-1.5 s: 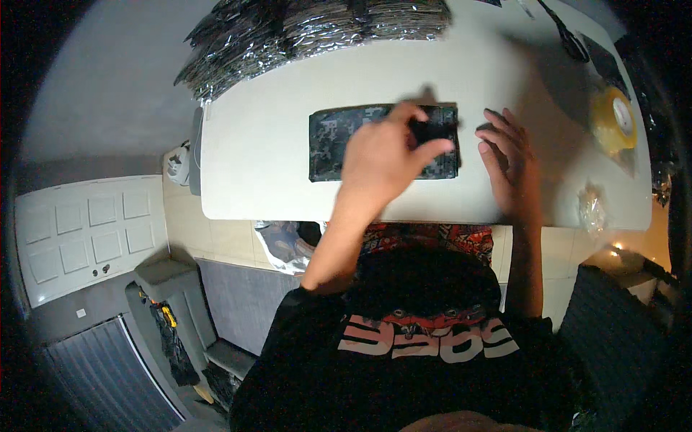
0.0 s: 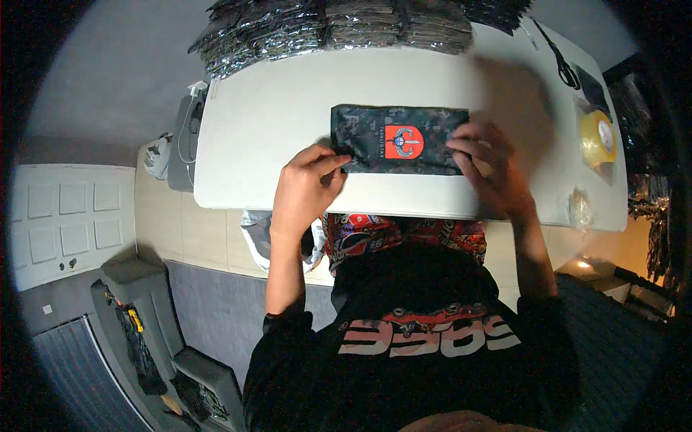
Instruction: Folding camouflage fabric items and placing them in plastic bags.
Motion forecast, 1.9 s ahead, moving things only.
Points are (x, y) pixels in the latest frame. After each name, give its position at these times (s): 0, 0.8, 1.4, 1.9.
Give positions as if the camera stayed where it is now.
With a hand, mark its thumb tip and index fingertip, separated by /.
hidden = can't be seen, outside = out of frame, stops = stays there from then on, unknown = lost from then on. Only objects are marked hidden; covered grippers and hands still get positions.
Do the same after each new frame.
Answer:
left hand: (338, 172)/(347, 159) (336, 176)/(339, 159) (363, 149)/(365, 129) (381, 165)/(351, 112)
right hand: (458, 165)/(451, 146) (409, 160)/(420, 115) (396, 153)/(403, 115) (396, 165)/(417, 114)

